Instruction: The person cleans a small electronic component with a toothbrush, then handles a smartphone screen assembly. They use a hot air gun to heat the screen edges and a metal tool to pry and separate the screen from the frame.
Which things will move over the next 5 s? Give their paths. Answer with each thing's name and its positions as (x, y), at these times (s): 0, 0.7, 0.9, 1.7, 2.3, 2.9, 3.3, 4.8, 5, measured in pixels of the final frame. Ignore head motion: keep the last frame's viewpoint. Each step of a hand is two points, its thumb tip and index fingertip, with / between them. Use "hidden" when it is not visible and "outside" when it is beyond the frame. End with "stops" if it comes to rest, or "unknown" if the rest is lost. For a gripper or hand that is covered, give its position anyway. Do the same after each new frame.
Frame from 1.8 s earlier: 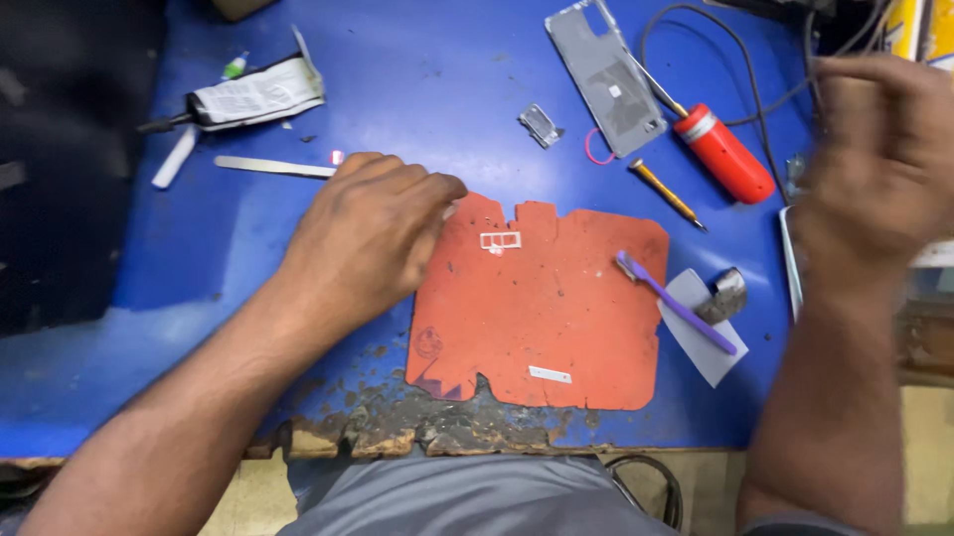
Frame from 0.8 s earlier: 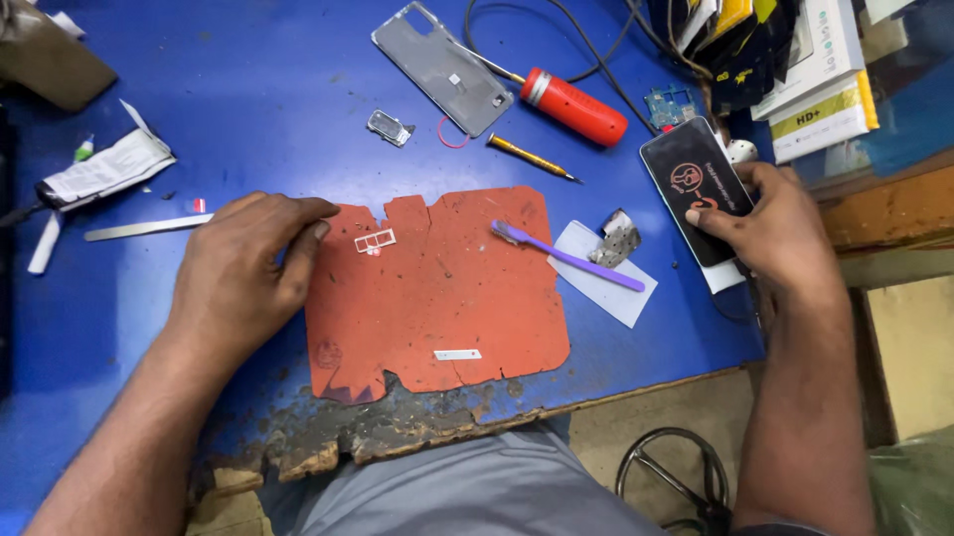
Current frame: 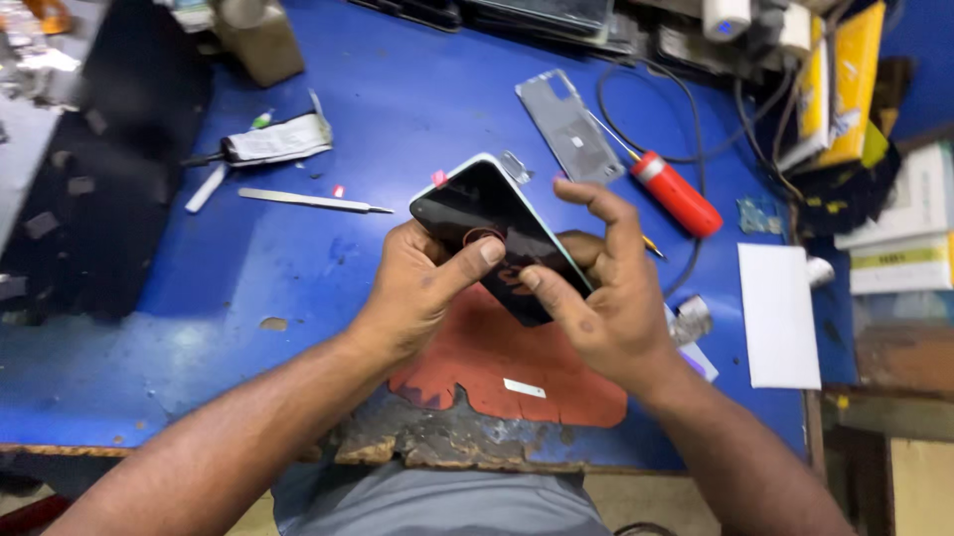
black replacement screen with orange NC logo: (502, 243) (490, 260) (489, 257) (488, 245) (492, 229) (493, 230) (497, 235) (489, 228) (488, 229)
pale green smartphone frame: (502, 238) (489, 260) (487, 257) (489, 243) (491, 227) (492, 227) (496, 232) (489, 226) (489, 228)
black charging cable: (686, 271) (686, 271) (686, 271) (555, 354) (554, 352) (548, 350) (547, 352) (557, 347) hidden
left hand: (495, 247)/(501, 230) (489, 261)/(495, 252) (488, 259)/(494, 248) (488, 243)/(496, 239) (455, 207)/(466, 184) (463, 211)/(472, 190) (460, 213)/(475, 190) (444, 197)/(461, 174) (467, 217)/(474, 191)
right hand: (533, 276)/(566, 190) (529, 294)/(548, 246) (527, 292)/(544, 246) (526, 288)/(545, 220) (525, 280)/(537, 220) (524, 279)/(528, 232) (530, 282)/(528, 237) (533, 283)/(532, 227) (528, 288)/(548, 213)

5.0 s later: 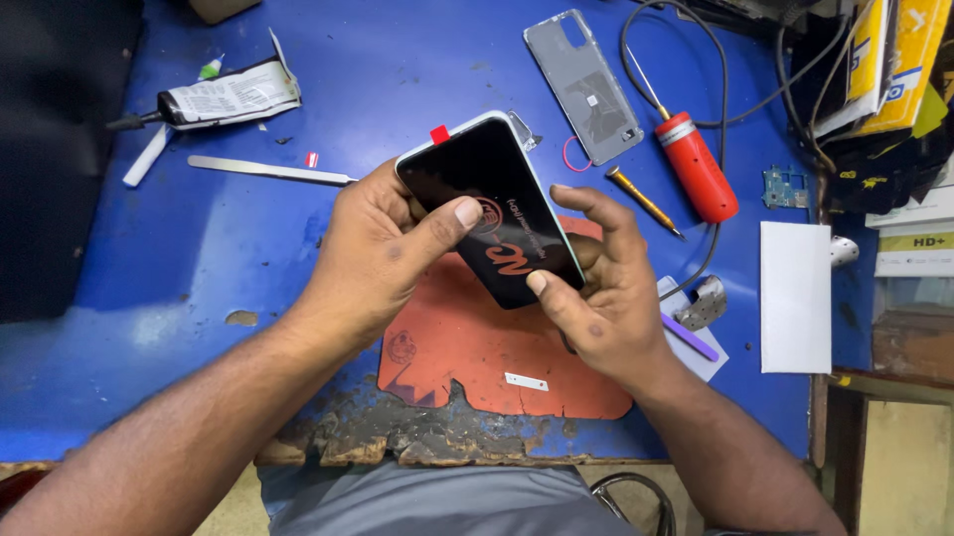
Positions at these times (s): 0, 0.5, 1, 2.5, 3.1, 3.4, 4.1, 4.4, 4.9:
black replacement screen with orange NC logo: (492, 213) (487, 216) (486, 214) (497, 180) (522, 164) (559, 156) (499, 203) (488, 214) (496, 213)
pale green smartphone frame: (492, 210) (487, 213) (486, 211) (494, 181) (519, 165) (556, 156) (498, 200) (484, 213) (491, 211)
black charging cable: hidden hidden hidden (584, 348) (583, 352) (555, 344) (537, 357) (541, 366) (543, 363)
left hand: (468, 201)/(475, 166) (467, 211)/(469, 178) (466, 208)/(470, 179) (516, 264)/(516, 247) (493, 293)/(518, 201) (475, 214)/(493, 189) (477, 214)/(486, 186) (451, 186)/(455, 191) (472, 214)/(466, 170)
right hand: (536, 280)/(562, 193) (530, 283)/(548, 198) (530, 282)/(554, 185) (546, 256)/(530, 211) (561, 248)/(552, 196) (559, 253)/(572, 196) (526, 283)/(539, 232) (527, 289)/(524, 237) (534, 290)/(531, 235)

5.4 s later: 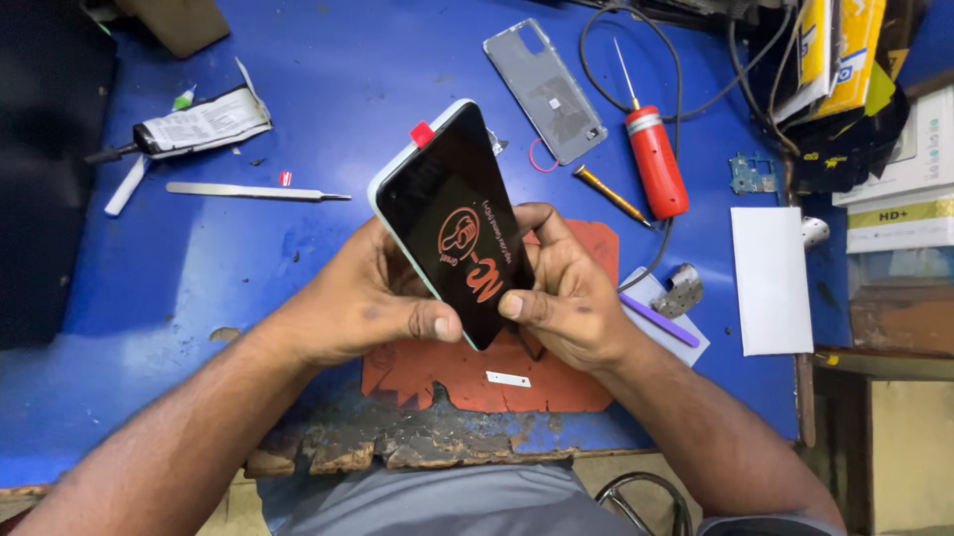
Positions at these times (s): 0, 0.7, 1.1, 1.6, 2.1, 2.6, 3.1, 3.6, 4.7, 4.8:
black replacement screen with orange NC logo: (459, 223) (720, 150) (712, 137) (583, 183) (511, 184) (472, 179) (467, 179) (444, 184) (462, 217) (463, 219)
pale green smartphone frame: (453, 223) (684, 118) (624, 96) (471, 176) (447, 171) (464, 181) (460, 180) (443, 181) (464, 211) (466, 213)
black charging cable: (534, 354) (554, 304) (568, 301) (579, 305) (571, 304) (562, 303) hidden hidden hidden hidden
left hand: (453, 336)/(480, 222) (654, 237)/(621, 128) (617, 241)/(570, 126) (489, 292)/(505, 158) (476, 278)/(472, 166) (485, 280)/(462, 130) (489, 277)/(456, 130) (462, 203)/(491, 178) (435, 207)/(442, 172) (438, 206)/(443, 172)
right hand: (503, 298)/(495, 219) (569, 246)/(599, 156) (574, 254)/(614, 159) (511, 302)/(588, 203) (505, 307)/(552, 202) (492, 307)/(517, 210) (488, 301)/(512, 210) (480, 307)/(502, 229) (521, 276)/(531, 229) (520, 279)/(545, 218)

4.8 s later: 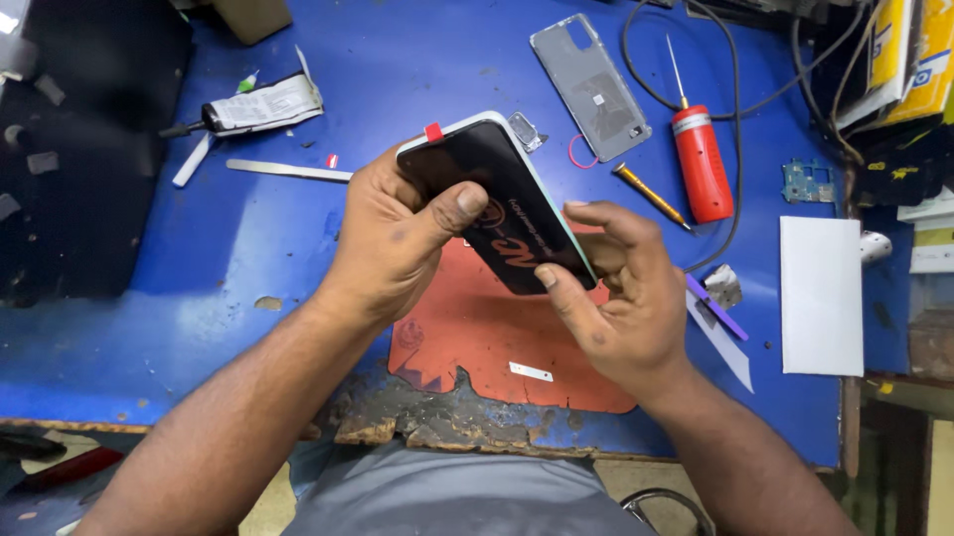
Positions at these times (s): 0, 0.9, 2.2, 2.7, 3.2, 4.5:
black replacement screen with orange NC logo: (496, 207) (505, 196) (520, 214) (514, 210) (506, 224) (493, 169)
pale green smartphone frame: (499, 201) (505, 193) (519, 209) (513, 206) (505, 220) (490, 171)
black charging cable: hidden (572, 339) (554, 332) (568, 331) (570, 326) (605, 328)
left hand: (472, 192)/(480, 160) (462, 154)/(479, 144) (445, 165)/(474, 170) (439, 157)/(472, 158) (475, 185)/(483, 156) (518, 218)/(511, 198)
right hand: (548, 271)/(578, 210) (547, 259)/(577, 169) (552, 262)/(560, 205) (561, 253)/(556, 214) (555, 265)/(556, 228) (574, 239)/(554, 216)

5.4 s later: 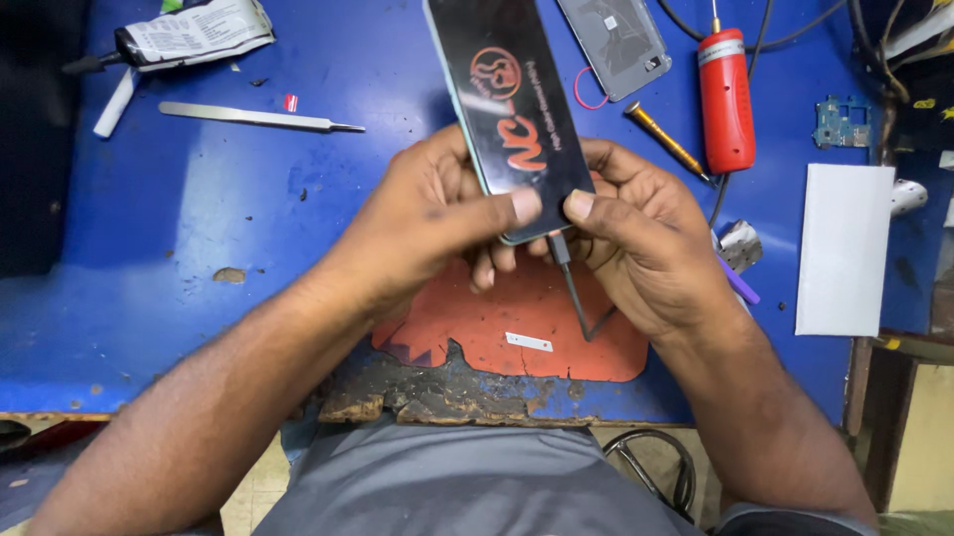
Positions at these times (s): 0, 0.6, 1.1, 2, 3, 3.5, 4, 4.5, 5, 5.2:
black replacement screen with orange NC logo: (507, 104) (520, 107) (525, 111) (546, 98) (561, 90) (505, 106) (517, 106) (563, 86) (533, 109) (529, 112)
pale green smartphone frame: (504, 106) (518, 108) (522, 112) (543, 99) (560, 92) (503, 104) (515, 107) (559, 87) (531, 111) (528, 115)
black charging cable: (587, 335) (572, 334) (566, 332) (546, 317) (540, 302) (537, 310) (537, 314) (541, 303) (551, 340) (556, 345)
left hand: (527, 205)/(527, 170) (526, 213)/(534, 176) (521, 215)/(535, 171) (527, 213)/(540, 160) (525, 205)/(535, 149) (504, 171)/(503, 91) (508, 168)/(506, 94) (531, 213)/(538, 138) (528, 208)/(534, 162) (526, 206)/(535, 171)
right hand: (573, 200)/(547, 157) (590, 193)/(552, 150) (578, 202)/(554, 149) (572, 208)/(571, 139) (575, 204)/(587, 140) (538, 230)/(596, 112) (549, 223)/(623, 86) (572, 203)/(600, 118) (567, 204)/(567, 127) (566, 204)/(563, 132)

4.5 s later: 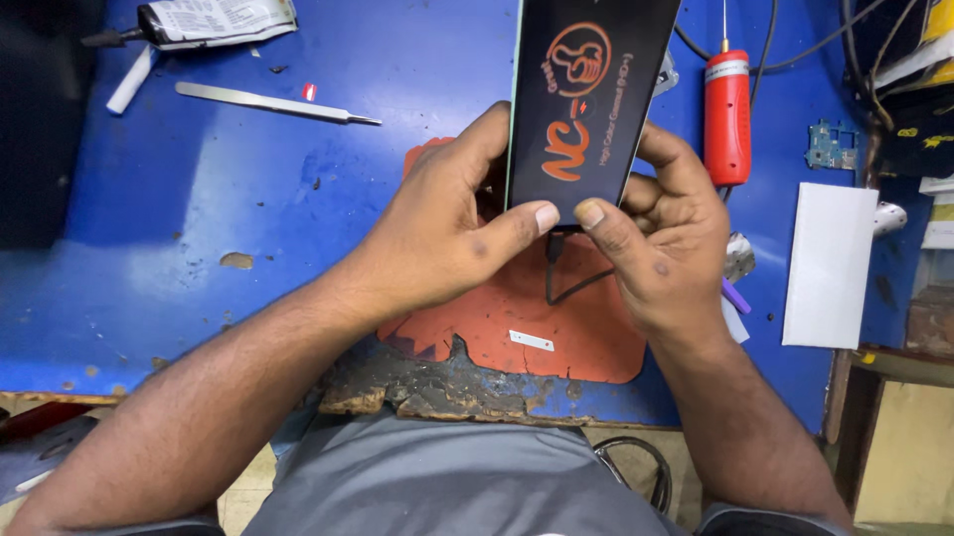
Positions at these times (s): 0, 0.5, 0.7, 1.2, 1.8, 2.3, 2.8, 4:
black replacement screen with orange NC logo: (584, 92) (552, 112) (548, 115) (525, 148) (778, 237) (907, 391) (816, 381) (752, 262)
pale green smartphone frame: (581, 92) (551, 115) (547, 118) (520, 148) (770, 256) (659, 330) (497, 327) (482, 303)
black charging cable: (552, 301) (558, 338) (563, 342) (632, 352) hidden hidden hidden hidden
left hand: (547, 213)/(558, 140) (544, 208)/(549, 164) (542, 206)/(549, 173) (543, 247)/(564, 98) (688, 395)/(752, 188) (700, 450)/(724, 258) (542, 405)/(508, 251) (519, 377)/(485, 241)
right hand: (586, 205)/(615, 125) (581, 206)/(582, 132) (579, 206)/(578, 137) (613, 251)/(635, 95) (634, 321)/(669, 233) (721, 413)/(812, 300) (638, 415)/(751, 301) (657, 366)/(681, 205)

